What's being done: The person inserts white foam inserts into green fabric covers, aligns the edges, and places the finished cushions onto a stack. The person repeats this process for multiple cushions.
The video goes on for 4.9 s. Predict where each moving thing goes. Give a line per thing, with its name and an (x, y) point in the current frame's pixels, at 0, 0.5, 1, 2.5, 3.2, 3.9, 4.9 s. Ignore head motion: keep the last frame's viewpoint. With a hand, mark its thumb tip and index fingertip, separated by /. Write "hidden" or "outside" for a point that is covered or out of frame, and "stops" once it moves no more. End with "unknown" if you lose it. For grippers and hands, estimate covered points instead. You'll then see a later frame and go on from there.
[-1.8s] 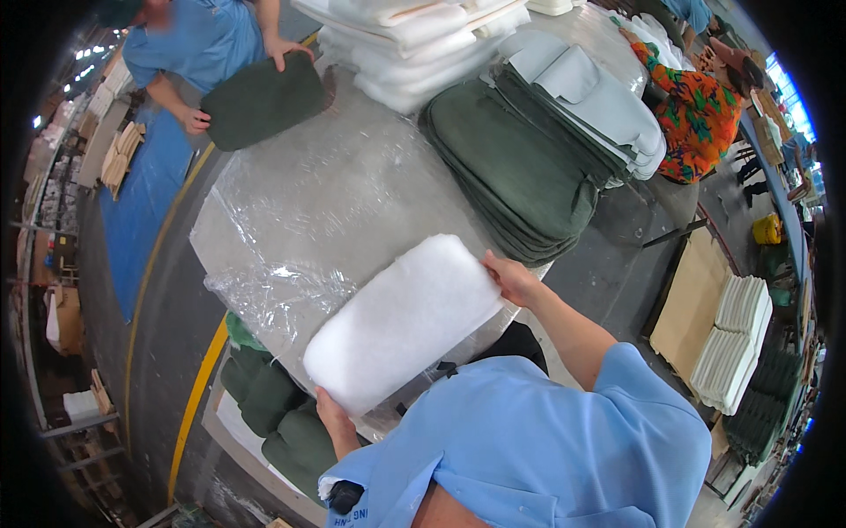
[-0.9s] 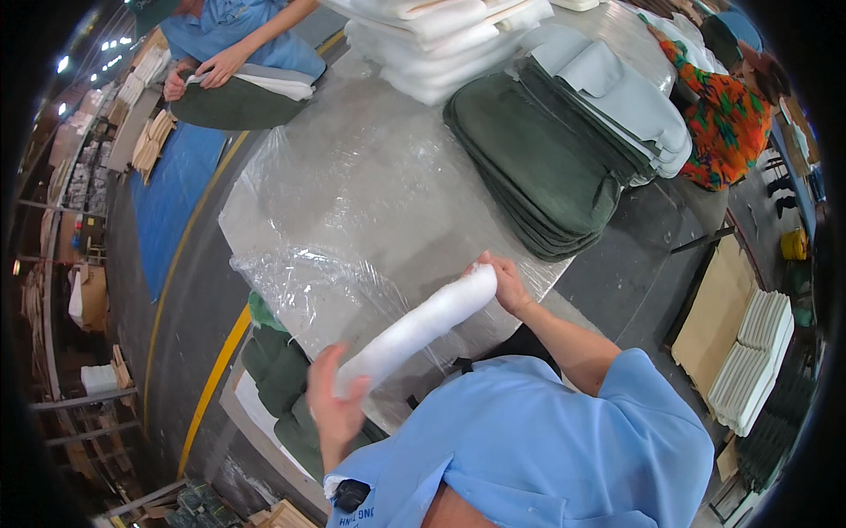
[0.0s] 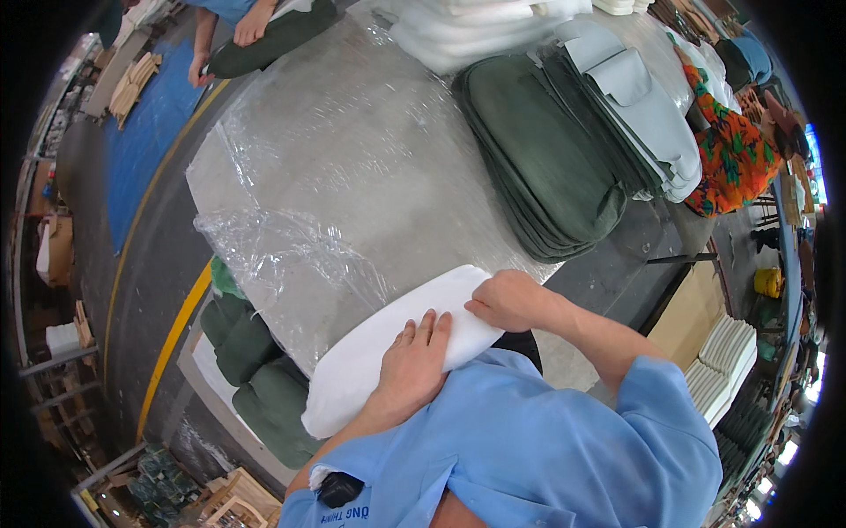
white foam insert: (399, 343) (396, 342) (407, 341) (410, 334) (384, 353) (352, 331) (363, 315)
left hand: (442, 366)/(442, 315) (436, 363)/(426, 315) (428, 368)/(418, 315) (435, 364)/(423, 313) (453, 350)/(444, 309) (265, 377)/(280, 358) (359, 374)/(331, 369)
right hand: (470, 306)/(488, 310) (404, 296)/(409, 294) (421, 262)/(436, 277) (490, 290)/(487, 289) (444, 280)/(454, 279) (403, 222)/(411, 222) (448, 224)/(451, 227)

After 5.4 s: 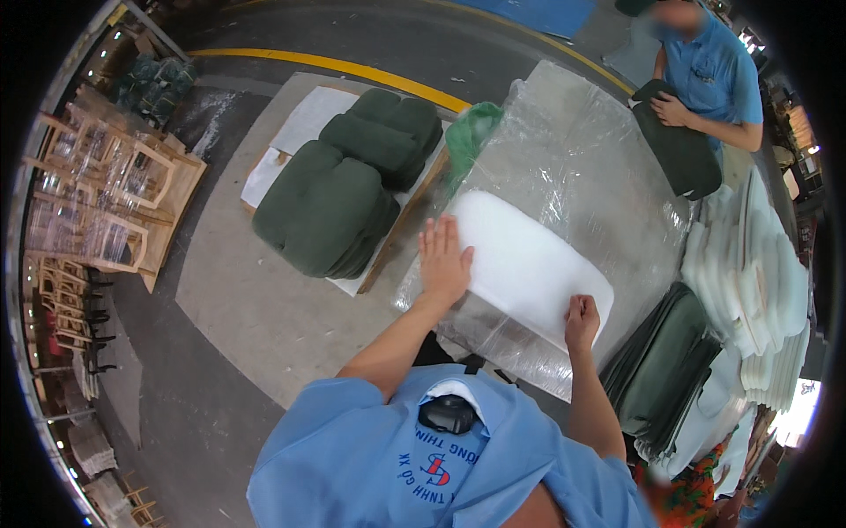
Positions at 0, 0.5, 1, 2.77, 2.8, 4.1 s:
left hand: (472, 249)/(455, 217) (438, 241)/(436, 221) (419, 230)/(425, 219) (413, 198)/(412, 205) (414, 199)/(415, 205) (470, 156)/(481, 150)
right hand: (574, 294)/(572, 299) (576, 298)/(575, 303) (577, 296)/(577, 300) (586, 346)/(583, 343) (579, 338)/(576, 334) (498, 282)/(518, 260)

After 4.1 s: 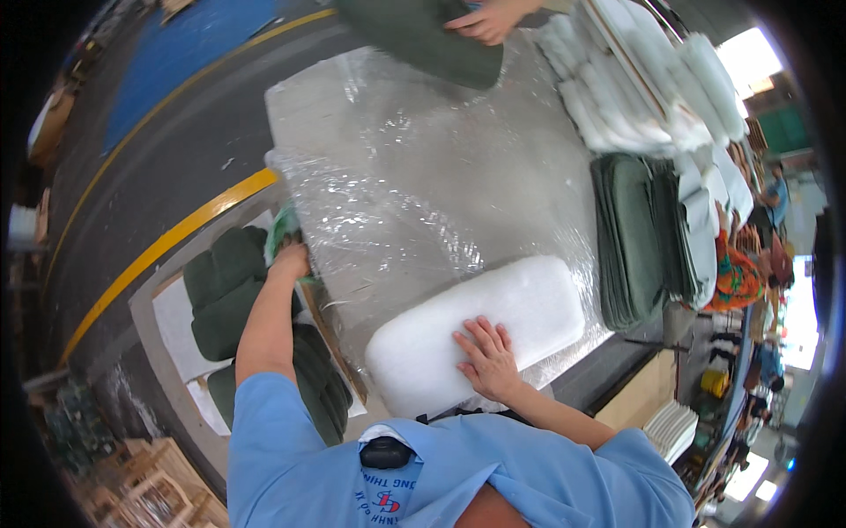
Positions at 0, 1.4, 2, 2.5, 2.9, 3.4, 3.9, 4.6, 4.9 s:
white foam insert: (473, 331) (563, 406) (594, 395) (580, 404) (579, 438) (587, 441) (565, 432) (514, 444) (538, 451)
green fabric cushion cover: (634, 238) (634, 238) (634, 238) (635, 238) (642, 240) (621, 250) (569, 274) (608, 390) (612, 404)
left hand: (312, 262)/(313, 240) (336, 356)/(365, 352) (490, 387)/(503, 347) (493, 388)/(501, 360) (503, 389)/(516, 367) (497, 397)/(514, 378) (497, 404)/(516, 381) (506, 407)/(504, 385) (509, 420)/(509, 388)
right hand: (460, 364)/(457, 334) (603, 312)/(573, 314) (603, 277)/(599, 273) (623, 244)/(622, 246) (641, 276)/(643, 269) (592, 261)/(587, 244) (551, 306)/(538, 295) (714, 366)/(711, 362) (705, 374)/(705, 373)

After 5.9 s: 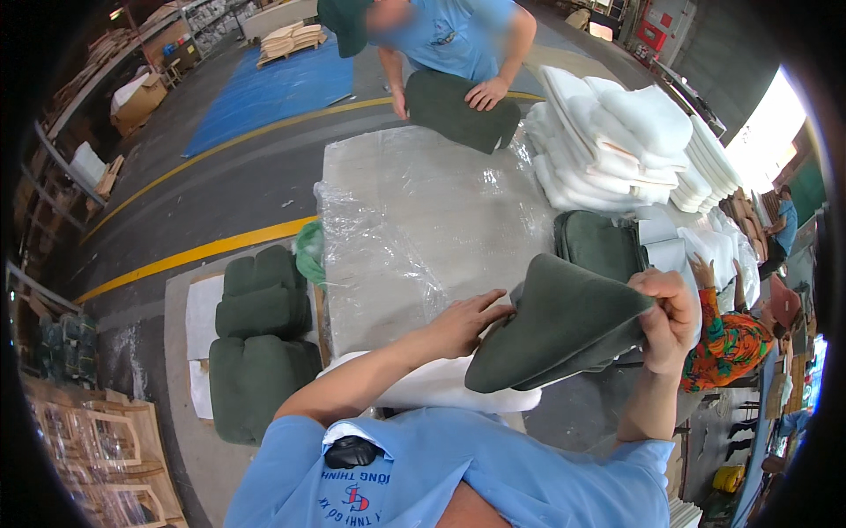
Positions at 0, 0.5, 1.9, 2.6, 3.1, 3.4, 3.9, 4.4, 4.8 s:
green fabric cushion cover: (562, 323) (467, 307) (462, 279) (449, 289) (499, 382) (460, 349) (433, 367) (416, 357) (380, 360)
left hand: (479, 344)/(511, 311) (420, 279)/(414, 283) (441, 307)/(457, 275) (394, 288)/(443, 254) (438, 354)/(456, 351) (395, 334)/(406, 339) (365, 327)/(382, 336) (365, 370)/(392, 348) (335, 365)/(350, 355)
right hand: (642, 305)/(639, 293) (545, 328)/(545, 267) (528, 263)/(525, 264) (499, 284)/(494, 272) (583, 328)/(583, 328) (417, 318)/(414, 326) (395, 337)/(397, 346) (378, 344)/(383, 351) (340, 350)/(345, 352)

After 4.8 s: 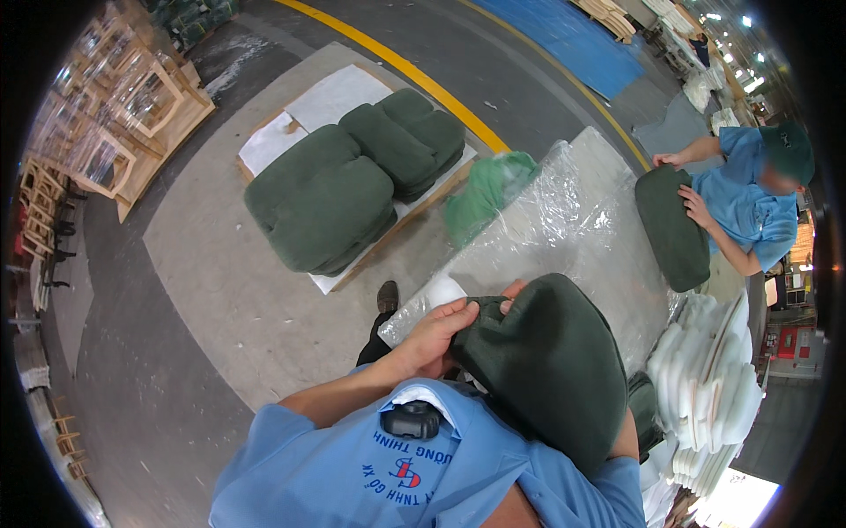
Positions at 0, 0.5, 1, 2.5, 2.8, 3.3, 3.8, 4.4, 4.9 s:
green fabric cushion cover: (549, 367) (500, 328) (497, 340) (479, 312) (486, 324) (492, 342) (485, 403) (452, 368) (472, 383)
left hand: (477, 304)/(493, 309) (428, 274)/(436, 283) (432, 287)/(440, 268) (419, 263)/(443, 254) (411, 261)/(434, 255) (466, 207)/(485, 202) (458, 393)/(482, 391) (478, 406)/(473, 422) (484, 421)/(485, 416)
right hand: (504, 304)/(501, 307) (474, 276)/(469, 270) (497, 287)/(492, 276) (484, 420)/(528, 412) (497, 431)/(509, 434) (475, 436)/(489, 437) (450, 457)/(461, 443) (420, 405)/(407, 391) (462, 426)/(464, 431)

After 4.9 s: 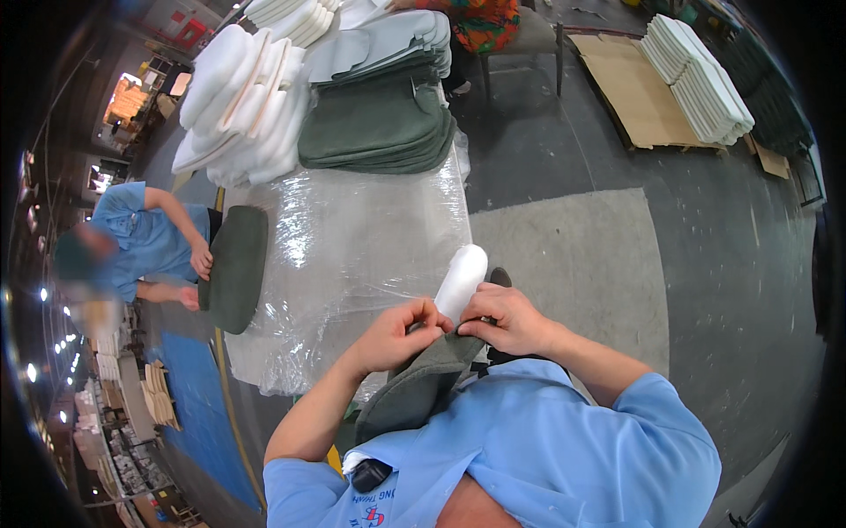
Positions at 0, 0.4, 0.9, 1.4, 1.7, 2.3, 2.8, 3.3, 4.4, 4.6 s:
white foam insert: (459, 288) (459, 288) (459, 288) (459, 288) (459, 288) (459, 288) (461, 258) (473, 252) (467, 262) (471, 262)
green fabric cushion cover: (420, 383) (420, 383) (417, 380) (422, 386) (420, 382) (410, 347) (412, 330) (423, 320) (425, 299) (426, 297)
left hand: (438, 333)/(434, 335) (455, 343)/(454, 348) (462, 326)/(451, 338) (468, 333)/(450, 332) (474, 335)/(449, 334) (460, 287)/(447, 277) (463, 267)/(452, 262) (477, 245)/(467, 253) (475, 257)/(464, 258) (473, 240)/(466, 257)
right hand: (464, 331)/(467, 324) (476, 331)/(460, 328) (468, 339)/(467, 342) (470, 339)/(465, 339) (470, 341)/(474, 340) (462, 295)/(463, 287) (464, 273)/(458, 269) (477, 256)/(471, 258) (474, 263)/(480, 265) (476, 255)/(479, 265)

